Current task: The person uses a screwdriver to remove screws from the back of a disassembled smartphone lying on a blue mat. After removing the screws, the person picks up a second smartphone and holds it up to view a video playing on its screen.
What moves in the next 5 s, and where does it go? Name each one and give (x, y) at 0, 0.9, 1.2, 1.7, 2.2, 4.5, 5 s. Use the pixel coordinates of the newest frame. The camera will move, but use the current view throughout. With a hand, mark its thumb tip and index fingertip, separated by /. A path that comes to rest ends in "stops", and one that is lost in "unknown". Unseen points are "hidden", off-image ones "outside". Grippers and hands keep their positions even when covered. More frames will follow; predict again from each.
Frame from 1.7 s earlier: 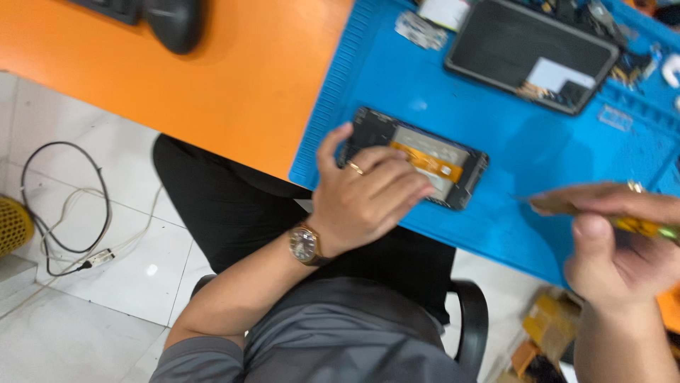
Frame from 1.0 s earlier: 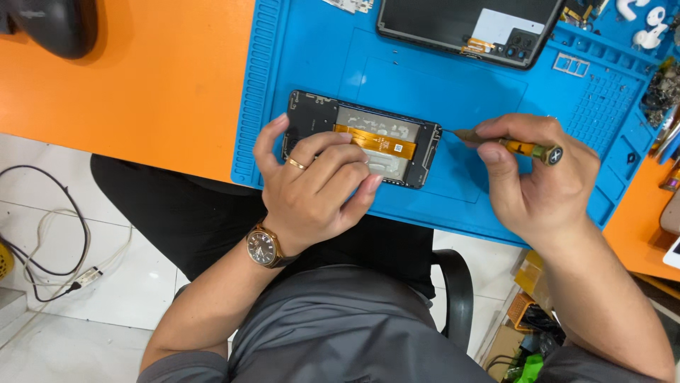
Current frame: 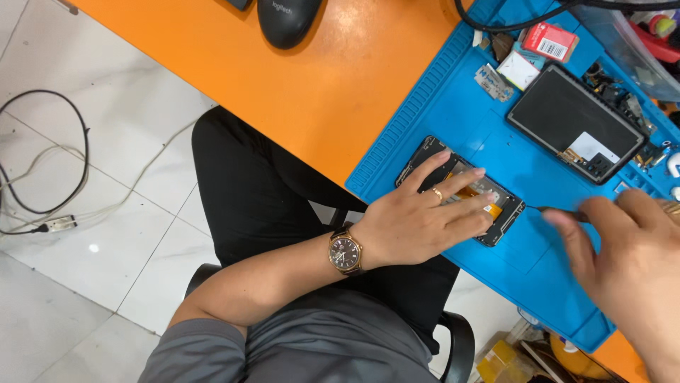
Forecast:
yellow precision screwdriver: (572, 215) (577, 220) (565, 223) (603, 232) (562, 241) (565, 194) (529, 176)
left hand: (472, 221)/(484, 219) (476, 214)/(484, 215) (480, 211)/(479, 217) (493, 214)/(484, 213) (497, 210)/(484, 213) unknown
right hand: (554, 225)/(582, 222) (553, 225)/(578, 229) (551, 233)/(564, 223) (582, 222)/(595, 217) (560, 244)/(554, 225) (562, 199)/(561, 181) (547, 205)/(544, 176)

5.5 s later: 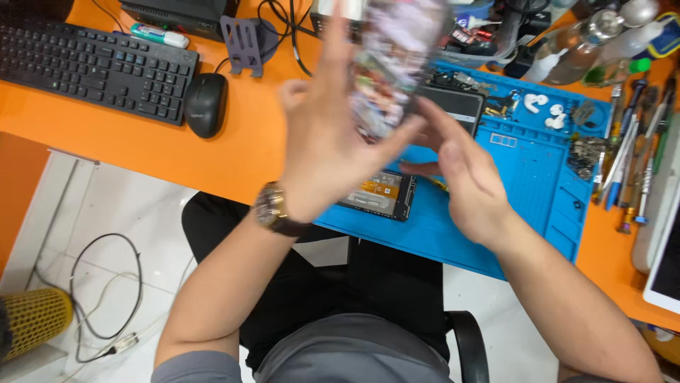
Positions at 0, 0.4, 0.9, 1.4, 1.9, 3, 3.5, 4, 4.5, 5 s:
smartphone with lit screen in a grey case: (393, 64) (499, 48) (473, 81) (479, 73) stops
left hand: (419, 121)/(334, 10) (500, 115)/outside (436, 77)/(450, 66) (436, 69)/(453, 68) (437, 70)/(450, 69) (431, 71)/(445, 67) (434, 72)/(445, 71) (430, 73)/(443, 67) (433, 72)/(448, 67) (439, 68)/(455, 73)
right hand: (444, 147)/(417, 105) (536, 81)/(507, 54) (509, 113)/(491, 86) (509, 108)/(491, 82) (506, 103)/(484, 79) (505, 103)/(482, 80) (506, 103)/(482, 81) (505, 102)/(483, 82) (506, 103)/(482, 83) (508, 100)/(484, 77)

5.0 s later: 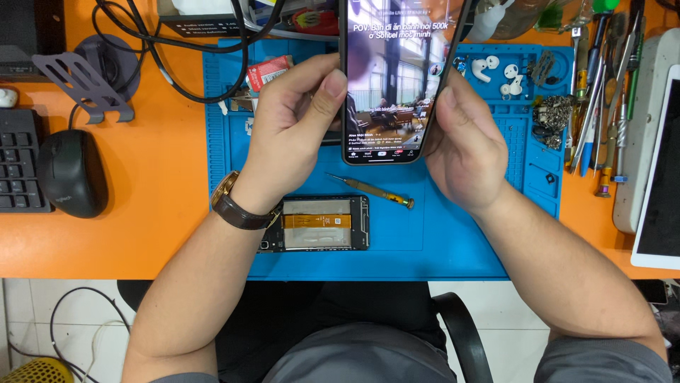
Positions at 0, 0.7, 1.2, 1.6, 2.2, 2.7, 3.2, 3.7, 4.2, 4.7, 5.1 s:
smartphone with lit screen in a grey case: (395, 70) (393, 62) (399, 71) (384, 77) (369, 98) (370, 112) (370, 126) (373, 75) (365, 81) (372, 79) (374, 76)
left hand: (339, 83)/(367, 71) (339, 78)/(359, 63) (337, 78)/(362, 67) (320, 93)/(347, 97) (310, 110)/(334, 115) unknown
right hand: (445, 94)/(409, 59) (441, 93)/(410, 50) (460, 85)/(442, 47) (448, 101)/(431, 56) (423, 116)/(394, 85) unknown

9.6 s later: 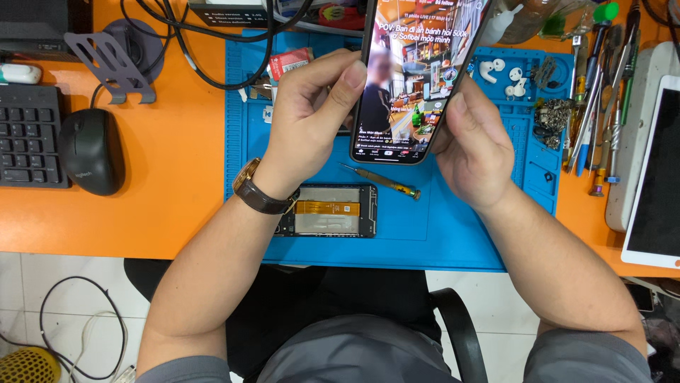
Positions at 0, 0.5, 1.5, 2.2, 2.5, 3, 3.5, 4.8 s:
smartphone with lit screen in a grey case: (413, 68) (412, 68) (407, 83) stops
left hand: (358, 79)/(378, 85) (356, 85)/(377, 68) (353, 89)/(372, 63) (354, 90)/(369, 75) (352, 92)/(372, 65) (352, 91)/(369, 68) (352, 89)/(371, 63) (352, 85)/(374, 62)

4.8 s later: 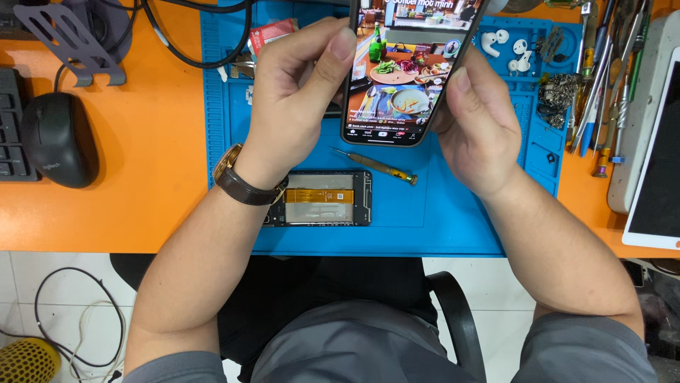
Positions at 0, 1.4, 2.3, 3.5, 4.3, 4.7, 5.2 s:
left hand: (342, 58)/(367, 31) (338, 63)/(361, 29) (340, 60)/(363, 34) (341, 52)/(369, 49) (341, 52)/(371, 46) (342, 51)/(369, 56) (342, 53)/(371, 50)

